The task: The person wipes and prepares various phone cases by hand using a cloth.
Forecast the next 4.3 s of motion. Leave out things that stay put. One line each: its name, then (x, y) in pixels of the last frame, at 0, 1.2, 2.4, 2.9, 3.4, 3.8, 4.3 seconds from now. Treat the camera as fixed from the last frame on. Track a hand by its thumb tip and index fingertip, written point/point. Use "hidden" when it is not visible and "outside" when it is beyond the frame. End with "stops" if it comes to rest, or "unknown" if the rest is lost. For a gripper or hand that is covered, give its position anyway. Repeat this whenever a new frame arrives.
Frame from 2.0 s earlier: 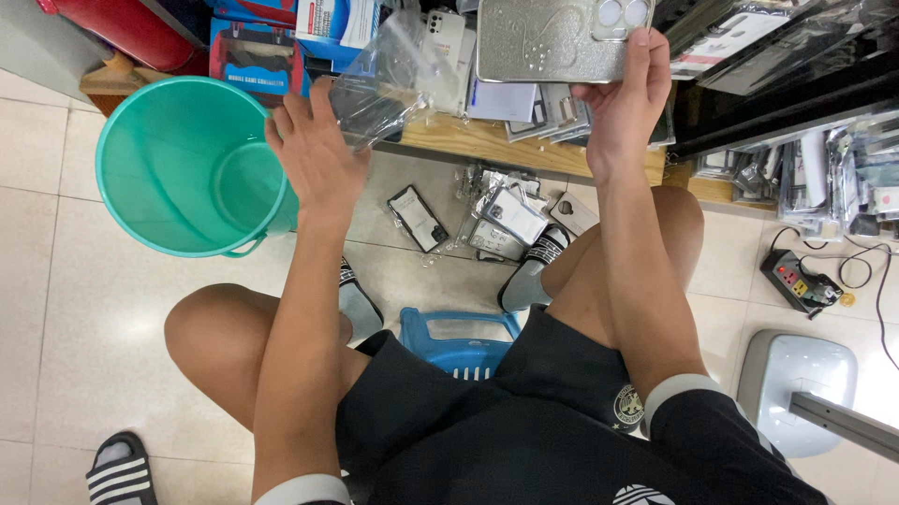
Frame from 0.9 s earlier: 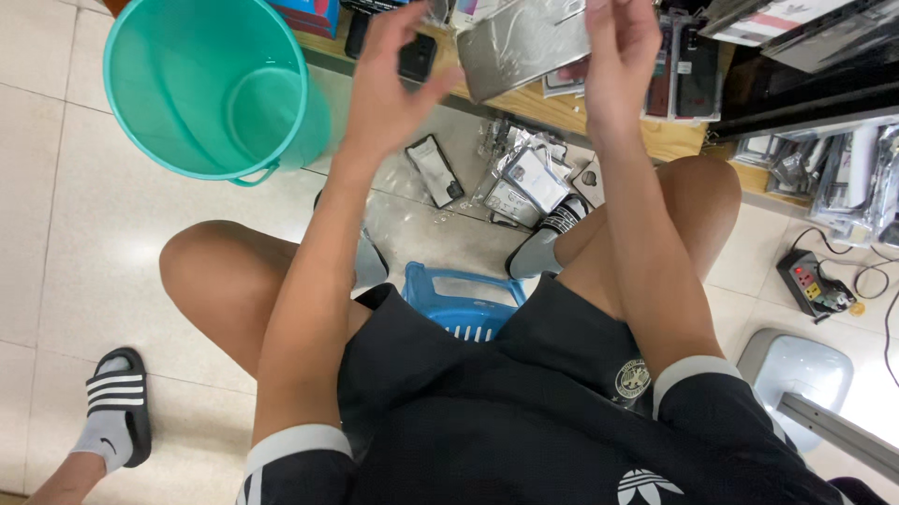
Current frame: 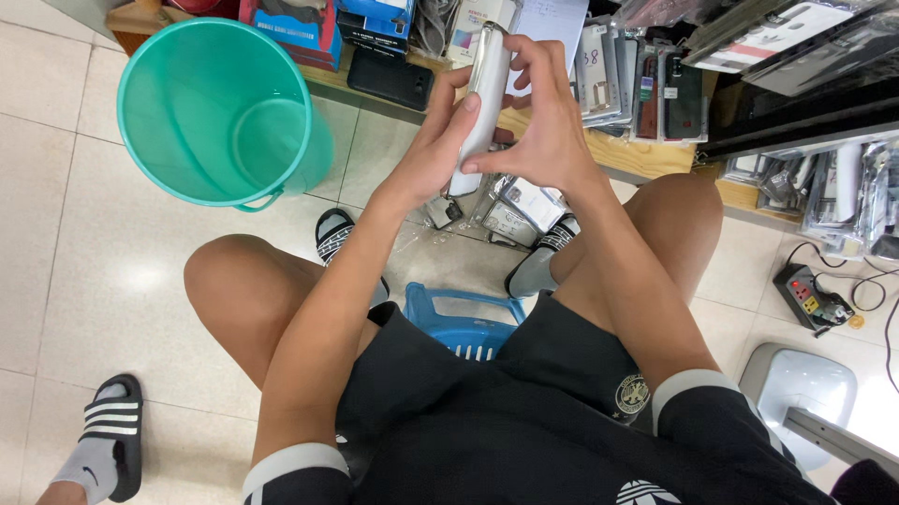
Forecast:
clear glittery phone case: (480, 105) (363, 29) outside outside (525, 11) (523, 18) (518, 28)
white phone case insert: (485, 112) outside (448, 220) stops
grey cleaning cloth: (433, 25) (433, 25) (433, 25) (515, 20) (525, 93) (533, 83) (536, 83)
left hand: (472, 99)/(482, 78) (349, 9)/outside outside outside (487, 37)/(510, 6) (487, 40)/(514, 10) (463, 34)/(499, 8)
right hand: (461, 164)/(503, 42) (529, 38)/(530, 41) (439, 25)/(439, 22) outside (510, 71)/(529, 7) (506, 75)/(530, 15) (503, 75)/(528, 40)

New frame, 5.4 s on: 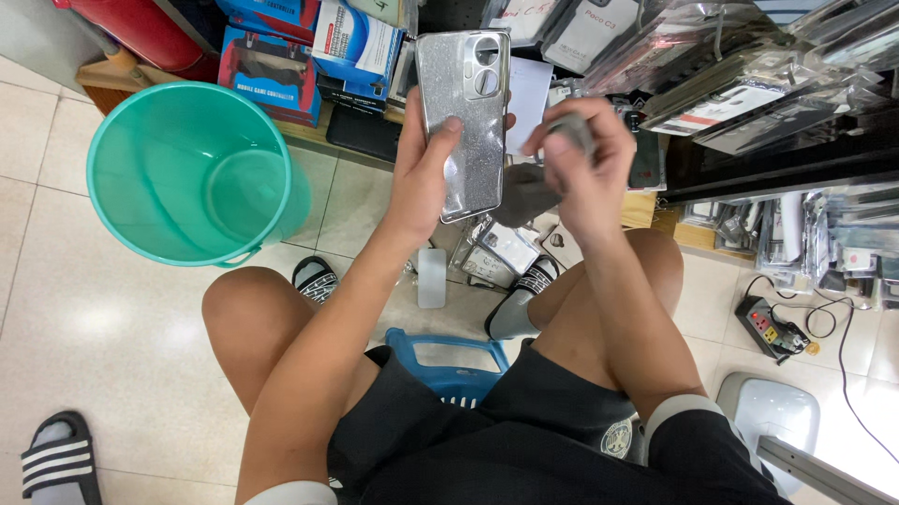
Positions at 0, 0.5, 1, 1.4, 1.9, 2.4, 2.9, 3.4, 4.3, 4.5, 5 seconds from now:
clear glittery phone case: (465, 123) (500, 147) (508, 135) (498, 138) (504, 146) (459, 123) (456, 124) (440, 111) (509, 113) (508, 89) (483, 82)
grey cleaning cloth: (548, 166) (712, 191) (500, 171) (494, 178) (665, 181) (467, 162) (465, 165) (473, 204) (491, 143) (479, 120) (460, 140)
left hand: (454, 119)/(447, 75) (487, 136)/(485, 106) (469, 131)/(489, 79) (474, 128)/(486, 71) (488, 158)/(486, 112) (420, 93)/(482, 89) (421, 100)/(491, 103) (442, 97)/(431, 72) (411, 96)/(479, 95) (438, 111)/(482, 119) (435, 115)/(452, 89)
right hand: (551, 133)/(549, 120) outside (485, 139)/(507, 83) (488, 166)/(499, 74) (851, 159)/(856, 104) (456, 178)/(445, 169) (456, 164)/(448, 153) (475, 192)/(465, 197) (473, 164)/(493, 129) (452, 175)/(443, 156) (449, 192)/(438, 172)

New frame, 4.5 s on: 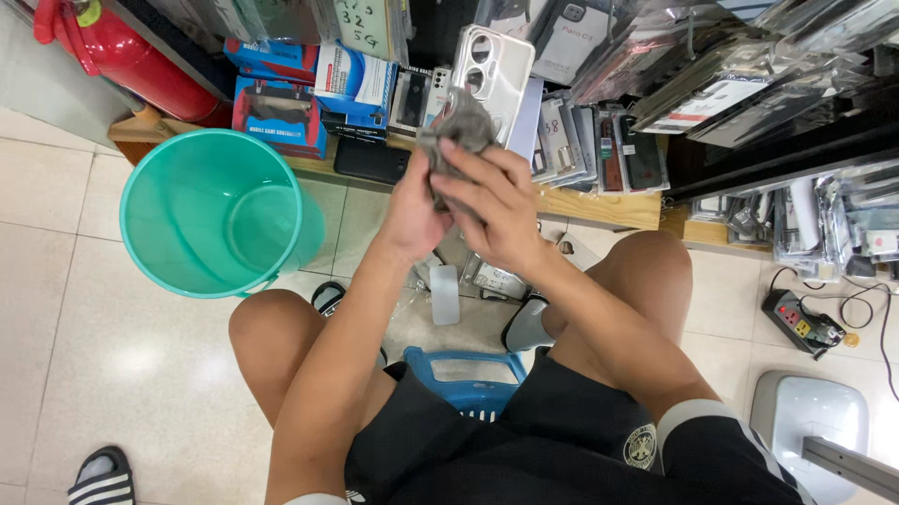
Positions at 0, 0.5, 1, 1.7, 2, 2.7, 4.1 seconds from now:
clear glittery phone case: (485, 112) (466, 108) (463, 109) (459, 108) (481, 128) (350, 94) (433, 117)
grey cleaning cloth: (461, 143) (440, 164) (444, 160) (455, 150) (495, 129) (474, 193) hidden
left hand: (422, 138)/(465, 142) (424, 142)/(438, 117) (424, 133)/(480, 127) (448, 139)/(453, 114) (458, 155)/(459, 134) (308, 111)/(336, 79) (416, 128)/(422, 110)
right hand: (441, 196)/(431, 179) (438, 211)/(425, 194) (450, 200)/(434, 174) (465, 156)/(451, 120) (512, 96)/(513, 57) (481, 153)/(468, 149) (446, 181)/(447, 152)

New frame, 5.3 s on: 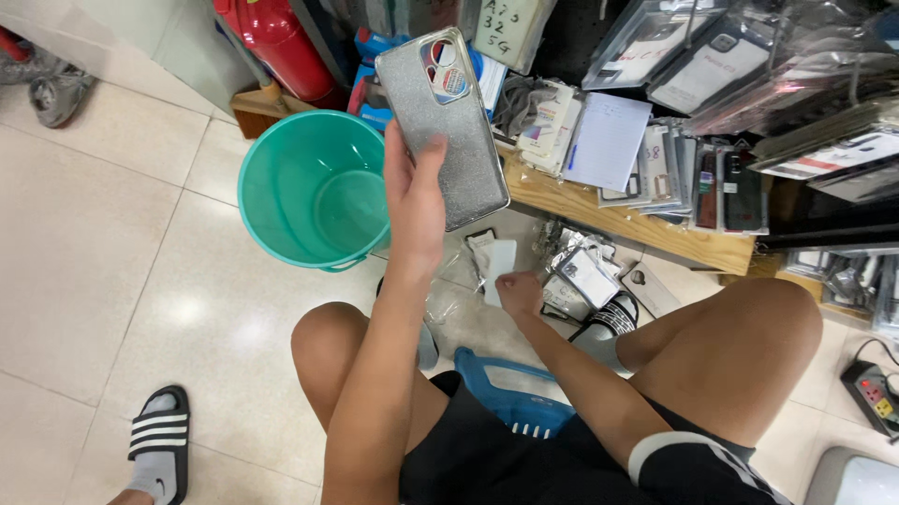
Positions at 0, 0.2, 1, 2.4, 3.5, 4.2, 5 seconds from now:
clear glittery phone case: (444, 129) (469, 126) (525, 132) (367, 160) (538, 149) (729, 106) (755, 125)
clear plastic bag: (447, 292) (447, 292) (447, 292) hidden (602, 120) (514, 90) (500, 105)
white phone case insert: (500, 271) (552, 189) (544, 145) hidden (556, 166) (757, 114) (788, 133)
left hand: (449, 138)/(425, 102) (453, 129)/(450, 101) (534, 141)/(518, 128) (363, 159)/(395, 139) (530, 125)/(541, 130) (532, 125)/(474, 62) (525, 120)/(500, 109)
right hand: (500, 281)/(501, 277) (548, 213)/(562, 201) (613, 180)/(576, 153) (453, 291)/(451, 286) (598, 173)/(633, 120) (718, 144)/(728, 113) (728, 171)/(731, 132)

